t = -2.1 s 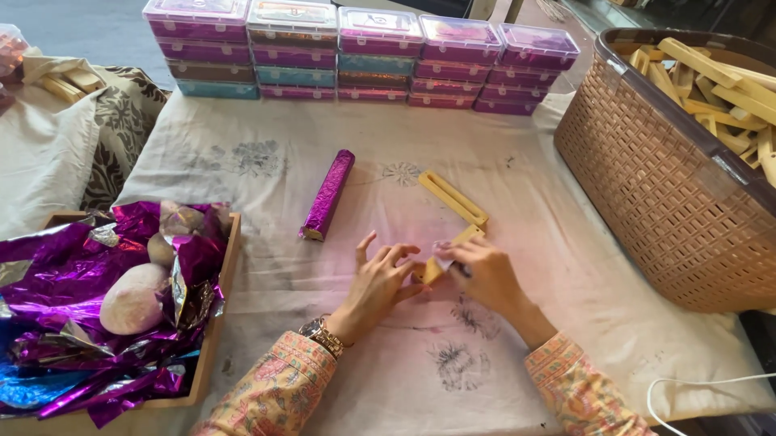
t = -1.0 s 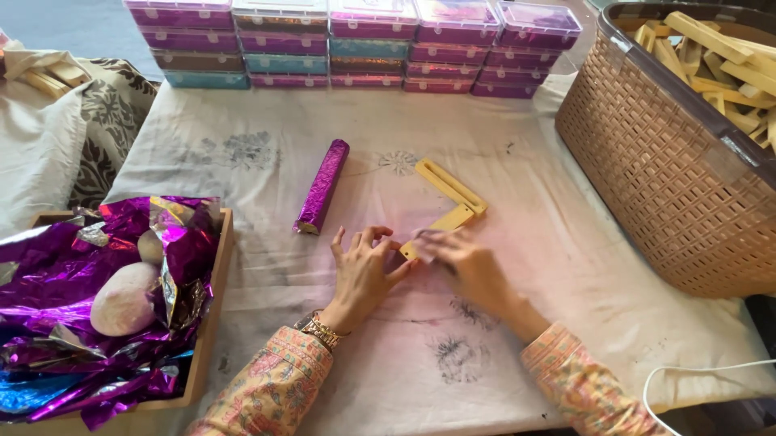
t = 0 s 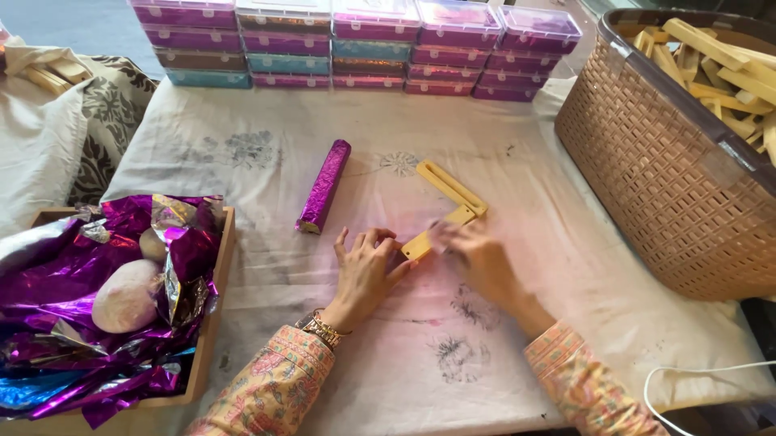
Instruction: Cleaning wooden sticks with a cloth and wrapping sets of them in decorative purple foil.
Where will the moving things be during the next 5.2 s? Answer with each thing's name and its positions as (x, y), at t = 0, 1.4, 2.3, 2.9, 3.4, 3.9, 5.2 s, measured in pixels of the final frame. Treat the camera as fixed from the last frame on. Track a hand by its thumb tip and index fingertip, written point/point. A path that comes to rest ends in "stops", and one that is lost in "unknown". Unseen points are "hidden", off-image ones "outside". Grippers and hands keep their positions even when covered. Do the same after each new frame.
small pale pink cloth: (440, 236) (452, 229) (418, 242) (415, 243) (415, 242) (463, 223) (414, 265)
left hand: (412, 263)/(399, 247) (400, 255)/(396, 231) (400, 258)/(400, 230) (402, 258)/(400, 231) (403, 258)/(402, 231) (423, 275)/(422, 237) (413, 272)/(406, 228)
right hand: (444, 251)/(435, 235) (452, 237)/(447, 222) (429, 258)/(418, 240) (423, 261)/(411, 243) (426, 261)/(414, 242) (470, 229)/(459, 212) (424, 277)/(410, 259)

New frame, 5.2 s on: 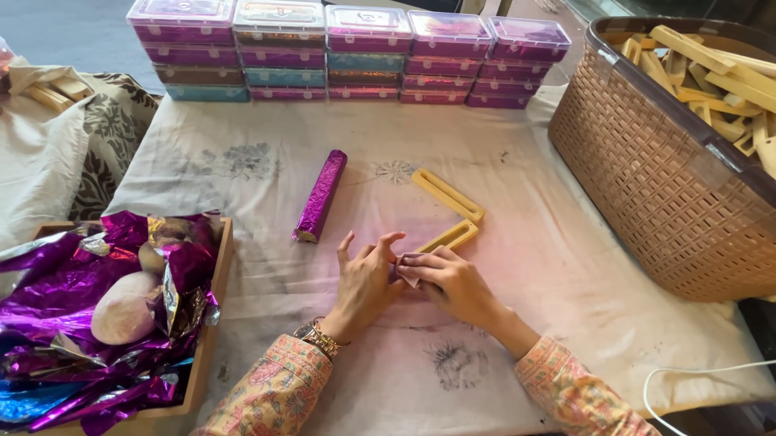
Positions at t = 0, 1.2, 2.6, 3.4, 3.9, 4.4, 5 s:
slotted wooden stick: (441, 245) (429, 234) (432, 245) (436, 244) stops
small pale pink cloth: (409, 269) (412, 248) (449, 232) (431, 258) (421, 255) (406, 259) (421, 251)
left hand: (409, 276)/(400, 232) (397, 261)/(397, 237) (413, 275)/(394, 256) (409, 277)/(401, 259) (410, 274)/(403, 254) (401, 264)/(389, 241) (398, 268)/(395, 242)
right hand: (419, 281)/(405, 263) (427, 268)/(409, 246) (455, 247)/(446, 231) (436, 265)/(431, 256) (433, 262)/(426, 252) (422, 269)/(404, 253) (426, 259)/(421, 247)

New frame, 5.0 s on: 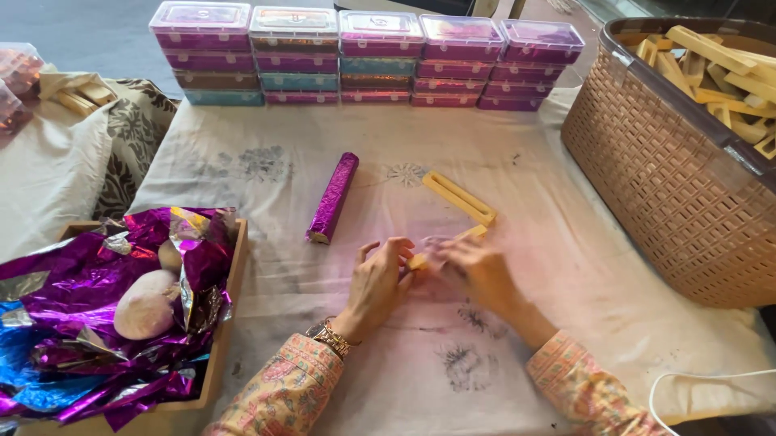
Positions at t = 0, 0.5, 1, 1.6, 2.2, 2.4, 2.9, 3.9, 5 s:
slotted wooden stick: (450, 245) (442, 249) (444, 253) (448, 253) (445, 251) (445, 251) (439, 252) (439, 249) (403, 217)
slotted wooden stick: (458, 199) (458, 199) (458, 199) (458, 199) (458, 199) (458, 199) (458, 199) (458, 199) (445, 233)
small pale pink cloth: (434, 254) (444, 248) (427, 267) (429, 268) (458, 232) (455, 239) (459, 238) (468, 231) (480, 228)
left hand: (412, 271)/(409, 245) (415, 271)/(416, 255) (424, 279)/(421, 245) (425, 281)/(417, 244) (429, 281)/(410, 261) (428, 279)/(408, 261) (407, 263)/(407, 254) (410, 269)/(413, 250) (414, 274)/(414, 234)
right hand: (440, 263)/(435, 250) (448, 261)/(438, 250) (433, 275)/(427, 260) (441, 276)/(428, 259) (462, 251)/(451, 232) (464, 260)/(452, 245) (456, 249)/(450, 235) (469, 240)/(468, 230) (479, 235)/(476, 219)

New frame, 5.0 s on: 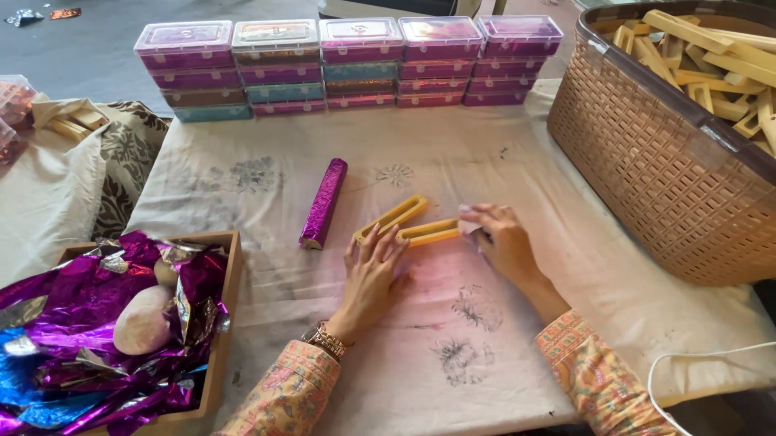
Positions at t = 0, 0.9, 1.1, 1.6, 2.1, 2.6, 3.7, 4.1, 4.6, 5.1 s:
slotted wooden stick: (435, 231) (433, 242) (438, 244) (440, 243) (443, 247) (441, 247) (434, 244) stops
small pale pink cloth: (469, 224) (447, 239) (413, 263) (411, 256) (413, 261) (418, 261) (451, 239) (452, 242) (434, 243) (445, 229)
left hand: (406, 273)/(403, 234) (416, 272)/(404, 254) (417, 276)/(403, 248) (413, 275)/(400, 243) (412, 278)/(402, 243) (418, 277)/(403, 245) (414, 271)/(400, 243) stops
right hand: (469, 231)/(464, 215) (449, 246)/(442, 230) (425, 272)/(409, 255) (422, 283)/(401, 263) (430, 281)/(407, 264) (426, 278)/(409, 259) (454, 245)/(447, 233) (453, 241)/(449, 229) (440, 259)/(425, 244) (457, 242)/(438, 226)

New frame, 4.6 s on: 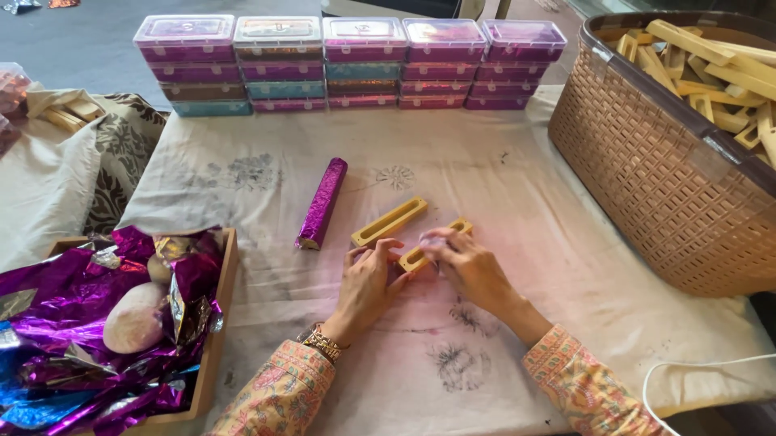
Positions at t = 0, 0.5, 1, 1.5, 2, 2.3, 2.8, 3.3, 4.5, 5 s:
small pale pink cloth: (433, 245) (444, 231) (436, 246) (420, 260) (416, 266) (440, 235) (450, 224) (455, 232) (455, 236) (449, 226)
right hand: (439, 261)/(425, 245) (456, 244)/(437, 228) (448, 259)/(426, 246) (429, 267)/(419, 255) (424, 274)/(412, 259) (449, 245)/(435, 230) (458, 245)/(442, 221) (463, 243)/(453, 232) (464, 243)/(453, 227) (462, 242)/(445, 222)

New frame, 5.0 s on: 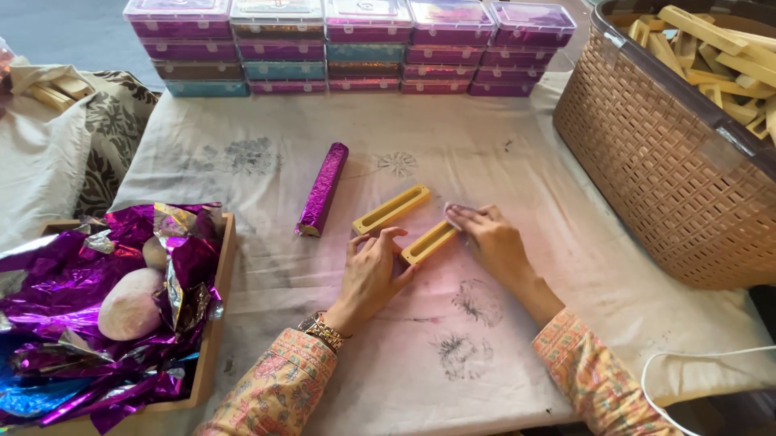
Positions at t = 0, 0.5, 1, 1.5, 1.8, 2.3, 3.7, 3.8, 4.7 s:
small pale pink cloth: (453, 216) (449, 230) (448, 234) (412, 249) (459, 219) (461, 219) (442, 238) (418, 258) (461, 216)
left hand: (414, 266)/(403, 232) (414, 267)/(403, 232) (414, 269)/(404, 234) (414, 271)/(406, 235) (414, 269)/(405, 236) (420, 269)/(406, 236) (420, 273)/(403, 254) stops
right hand: (466, 232)/(450, 212) (450, 241)/(442, 232) (452, 244)/(438, 238) (423, 273)/(404, 251) (468, 233)/(453, 215) (469, 230)/(457, 218) (449, 254)/(434, 235) (431, 278)/(410, 260) (470, 229)/(456, 213)

